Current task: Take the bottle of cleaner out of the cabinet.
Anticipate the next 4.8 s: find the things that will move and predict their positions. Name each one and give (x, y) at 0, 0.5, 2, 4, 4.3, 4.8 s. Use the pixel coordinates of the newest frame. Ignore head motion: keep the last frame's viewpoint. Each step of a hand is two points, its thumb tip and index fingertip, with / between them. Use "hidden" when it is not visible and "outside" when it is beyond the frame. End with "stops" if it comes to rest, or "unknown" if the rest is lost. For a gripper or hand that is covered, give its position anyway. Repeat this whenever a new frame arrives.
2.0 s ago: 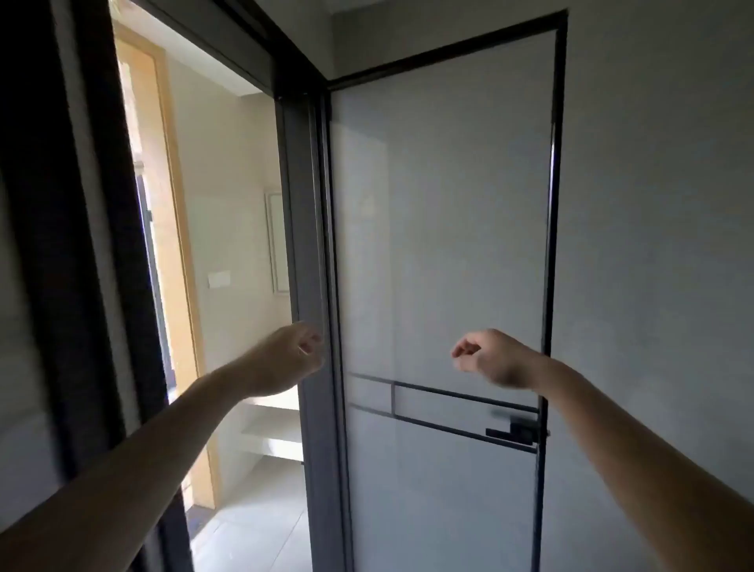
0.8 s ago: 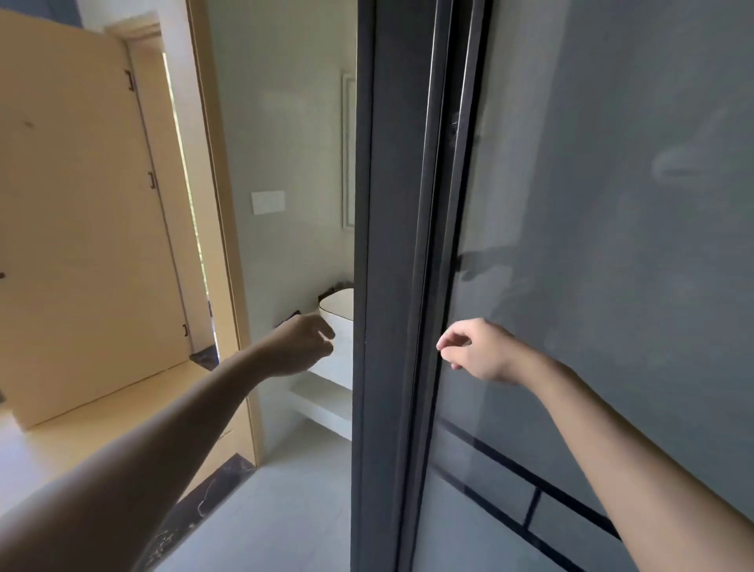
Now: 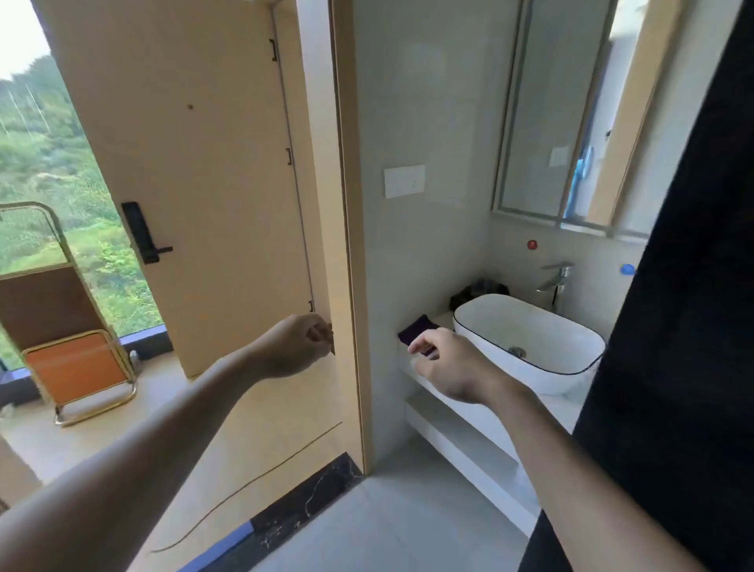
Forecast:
white spray bottle with green trigger: hidden hidden hidden (505, 485) (495, 503) (485, 503)
left hand: (327, 344)/(334, 339) (369, 313)/(374, 312) (431, 431)/(438, 436) (495, 504)/(498, 487) (466, 522)/(480, 512) (454, 513)/(470, 504)
right hand: (415, 355)/(410, 351) (421, 337)/(420, 329) (492, 468)/(489, 462) (494, 499)/(502, 506) (493, 496)/(500, 507) (509, 486)/(507, 497)

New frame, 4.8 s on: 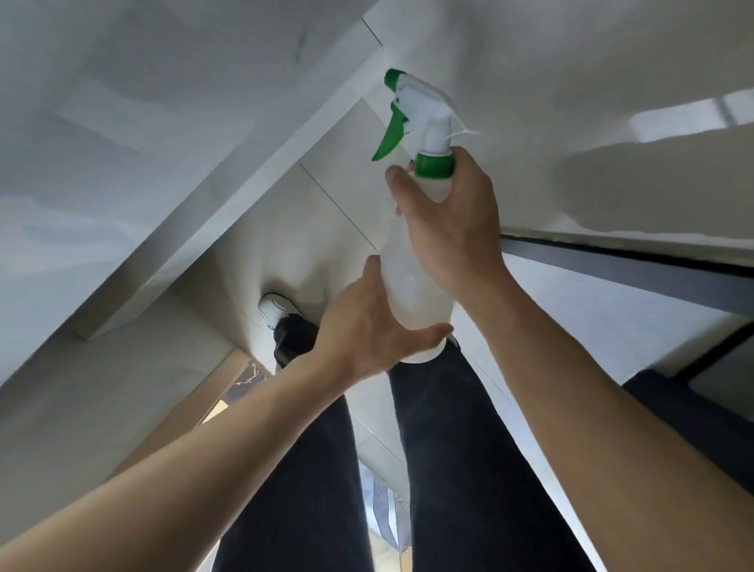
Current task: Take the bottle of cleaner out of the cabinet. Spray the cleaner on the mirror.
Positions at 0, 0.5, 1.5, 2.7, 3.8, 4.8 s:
white spray bottle with green trigger: (421, 242) (550, 76) hidden hidden hidden hidden
left hand: (450, 329)/(396, 266) (594, 280)/(465, 146) unknown

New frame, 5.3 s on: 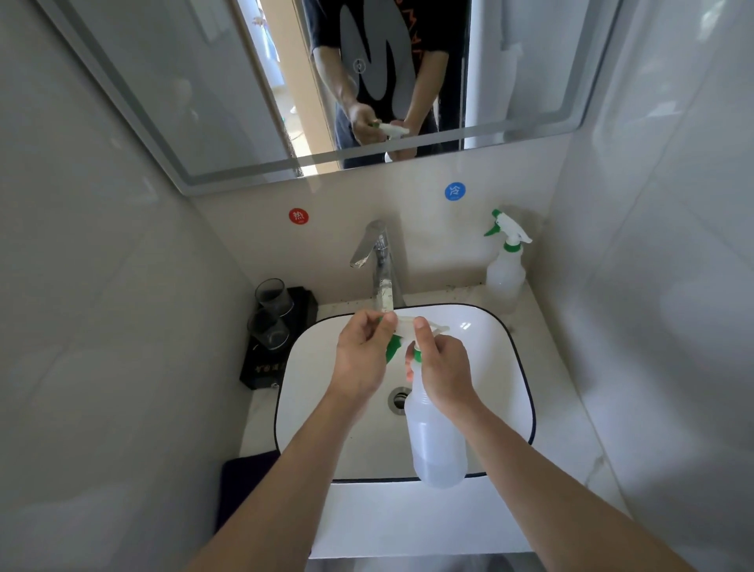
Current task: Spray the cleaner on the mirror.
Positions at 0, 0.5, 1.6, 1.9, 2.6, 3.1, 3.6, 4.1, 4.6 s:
white spray bottle with green trigger: (431, 410) (428, 418) (415, 439) (412, 445) (406, 438) (403, 433) (402, 433) (400, 436) (408, 371)
left hand: (387, 316)/(389, 331) (390, 306)/(389, 335) (378, 319)/(384, 347) (376, 322)/(383, 347) (395, 420)/(383, 352) (425, 436)/(412, 358) (419, 429)/(411, 357) (420, 435)/(416, 359) (449, 387)/(442, 354)
right hand: (421, 318)/(411, 371) (422, 322)/(413, 373) (417, 343)/(403, 389) (417, 347)/(402, 392) (407, 344)/(393, 377) (372, 373)/(394, 345) (381, 353)/(387, 363) (382, 359)/(377, 349) (392, 310)/(375, 288)

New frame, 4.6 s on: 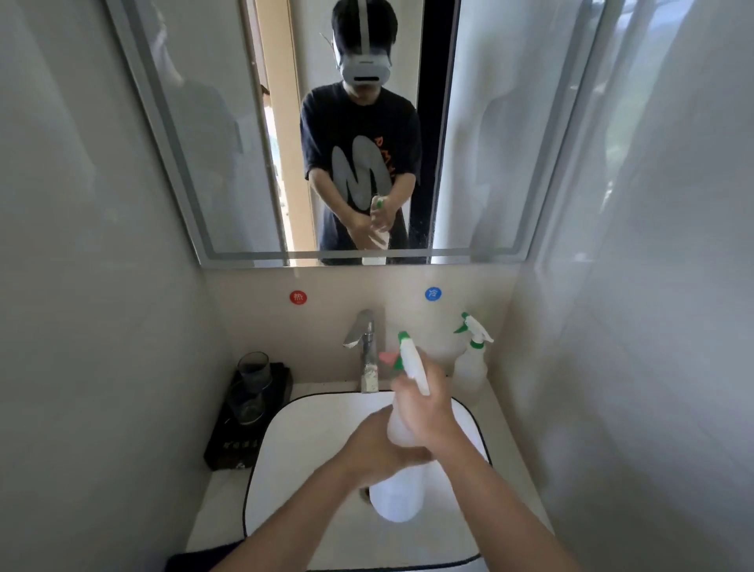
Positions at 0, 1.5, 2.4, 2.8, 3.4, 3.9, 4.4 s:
white spray bottle with green trigger: (402, 439) (543, 399) (553, 319) (564, 270) (590, 194) (614, 150) (658, 50)
left hand: (436, 456)/(429, 427) (569, 410)/(567, 387) (598, 327)/(581, 304) (612, 271)/(605, 251) (629, 198)/(623, 181) (669, 135)/(645, 124) (736, 28)/(703, 17)
right hand: (393, 382)/(380, 363) (560, 291)/(543, 327) (600, 177)/(564, 236) (610, 128)/(579, 162) (650, 15)/(611, 71) outside/(644, 21) outside

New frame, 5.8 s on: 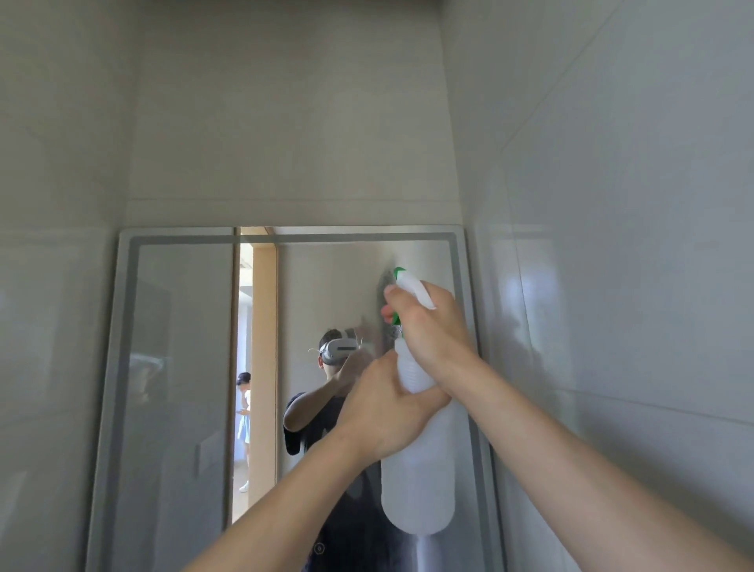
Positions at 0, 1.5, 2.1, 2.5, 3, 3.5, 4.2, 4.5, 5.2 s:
white spray bottle with green trigger: (416, 410) outside outside outside outside outside outside outside outside
left hand: (452, 383)/(443, 373) outside/(401, 557) outside outside outside outside outside outside outside
right hand: (391, 288)/(395, 314) (366, 443)/(352, 484) (349, 528)/outside (345, 559)/outside outside outside outside outside outside

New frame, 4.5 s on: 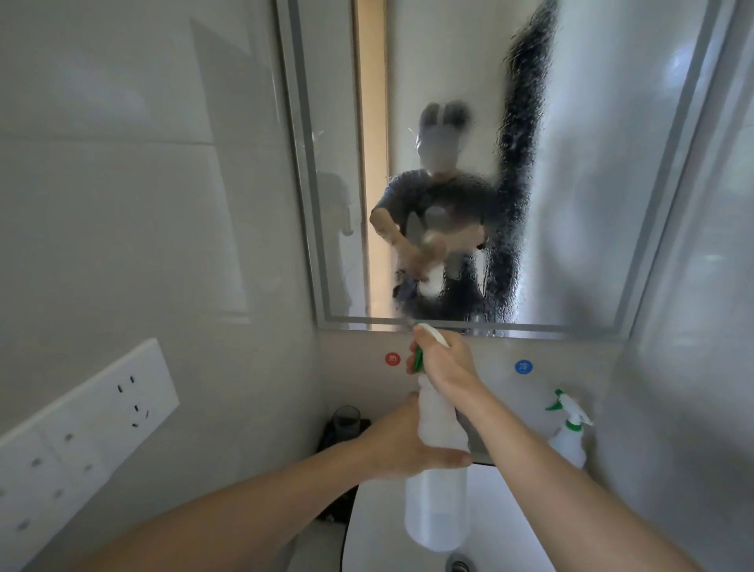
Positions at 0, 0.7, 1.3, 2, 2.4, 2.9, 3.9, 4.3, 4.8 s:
white spray bottle with green trigger: (437, 439) (412, 434) (388, 423) (405, 347) (399, 294) (412, 269) (392, 211) (394, 162) (405, 135)
left hand: (474, 455)/(463, 407) (443, 451)/(430, 401) (429, 436)/(398, 387) (434, 360)/(417, 322) (427, 306)/(412, 272) (452, 283)/(420, 243) (433, 214)/(410, 171) (428, 175)/(413, 136) (445, 149)/(412, 117)
right hand: (417, 328)/(413, 352) (382, 331)/(385, 351) (358, 317)/(361, 343) (375, 238)/(378, 259) (379, 179)/(376, 204) (400, 147)/(393, 175) (359, 74)/(361, 104) (386, 7)/(378, 43) outside/(384, 6)

